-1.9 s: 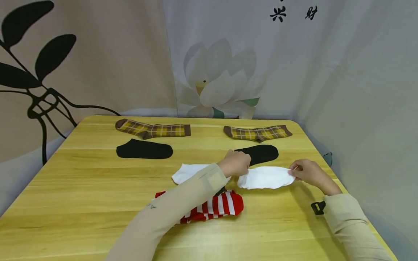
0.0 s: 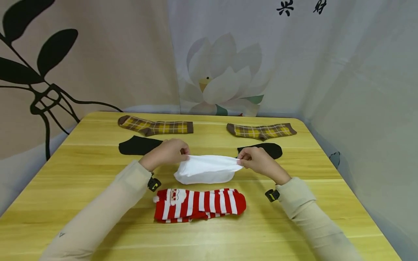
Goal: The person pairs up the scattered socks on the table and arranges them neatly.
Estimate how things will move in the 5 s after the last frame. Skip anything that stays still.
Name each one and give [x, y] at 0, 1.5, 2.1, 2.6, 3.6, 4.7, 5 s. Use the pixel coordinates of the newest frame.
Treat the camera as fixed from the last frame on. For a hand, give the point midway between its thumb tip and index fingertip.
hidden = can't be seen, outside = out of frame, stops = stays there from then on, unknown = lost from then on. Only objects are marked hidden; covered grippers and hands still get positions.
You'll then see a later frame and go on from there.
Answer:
white ankle sock: [209, 165] [208, 171] [207, 172] [207, 175] [194, 183] stops
left hand: [185, 159] [182, 169] [181, 170] [181, 170] [179, 162] [126, 137] [121, 140]
right hand: [235, 163] [224, 173] [224, 174] [224, 175] [220, 164] [181, 138] [174, 140]

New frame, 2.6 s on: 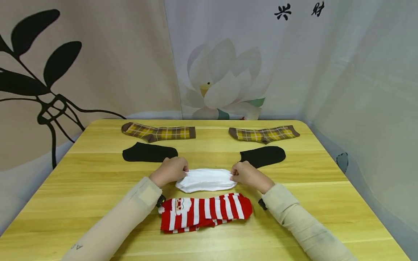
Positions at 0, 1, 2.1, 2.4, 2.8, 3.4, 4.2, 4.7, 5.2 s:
white ankle sock: [206, 179] [193, 187] stops
left hand: [184, 174] [181, 167] [129, 143] [124, 146] [121, 148] [124, 151] [123, 155] [121, 156] [123, 154]
right hand: [227, 179] [222, 168] [183, 143] [176, 145] [170, 148] [169, 151] [170, 152] [166, 153] [170, 151]

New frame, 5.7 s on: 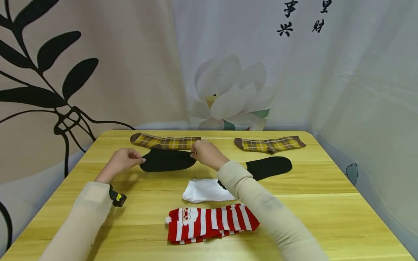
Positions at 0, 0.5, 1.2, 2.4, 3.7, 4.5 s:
black ankle sock: [168, 160] [186, 159] [209, 160] [217, 168] stops
left hand: [140, 160] [156, 159] [178, 161] [188, 169] [187, 171] [202, 165]
right hand: [187, 156] [206, 156] [228, 158] [235, 166] [235, 168] [236, 162]

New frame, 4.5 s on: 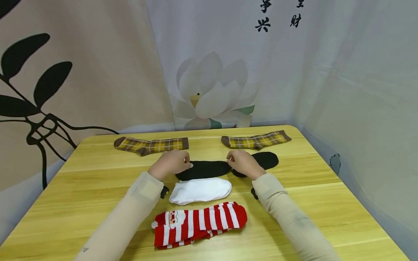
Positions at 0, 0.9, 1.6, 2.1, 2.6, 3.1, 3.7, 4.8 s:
black ankle sock: [263, 160] [263, 160] [263, 160] [255, 164] [254, 164] [254, 164] [255, 165] [250, 158]
left hand: [187, 166] [228, 159] [234, 168] [233, 168] [233, 168] [233, 168] [232, 166] [225, 154]
right hand: [222, 160] [266, 155] [272, 156] [272, 160] [272, 161] [273, 161] [274, 161] [272, 151]

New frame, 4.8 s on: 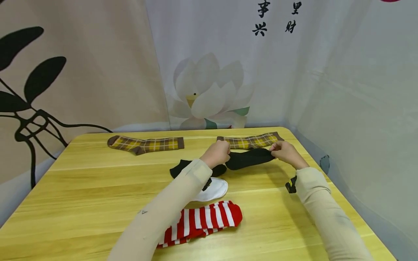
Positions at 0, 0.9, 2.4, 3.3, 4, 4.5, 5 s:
black ankle sock: [249, 158] [218, 157] [194, 166] [194, 166] [191, 167] [192, 166] [181, 164]
left hand: [221, 154] [197, 153] [173, 167] [172, 168] [171, 167] [172, 167] [149, 155]
right hand: [267, 152] [241, 152] [214, 167] [214, 168] [213, 168] [213, 168] [207, 150]

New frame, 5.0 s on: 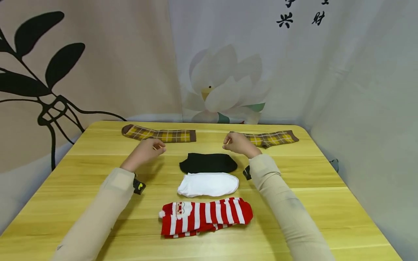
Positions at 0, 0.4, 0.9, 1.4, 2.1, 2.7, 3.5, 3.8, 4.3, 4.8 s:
yellow and brown plaid sock: [158, 135] [158, 135] [158, 135] [158, 135] [157, 137] [160, 140] [173, 141] [182, 142] [195, 144] [201, 144]
left hand: [162, 148] [132, 134] [119, 132] [118, 129] [127, 136] [125, 139] [136, 138] [144, 139] [155, 141] [165, 144]
right hand: [219, 146] [202, 132] [191, 133] [189, 133] [186, 139] [190, 142] [201, 138] [211, 138] [224, 139] [228, 145]

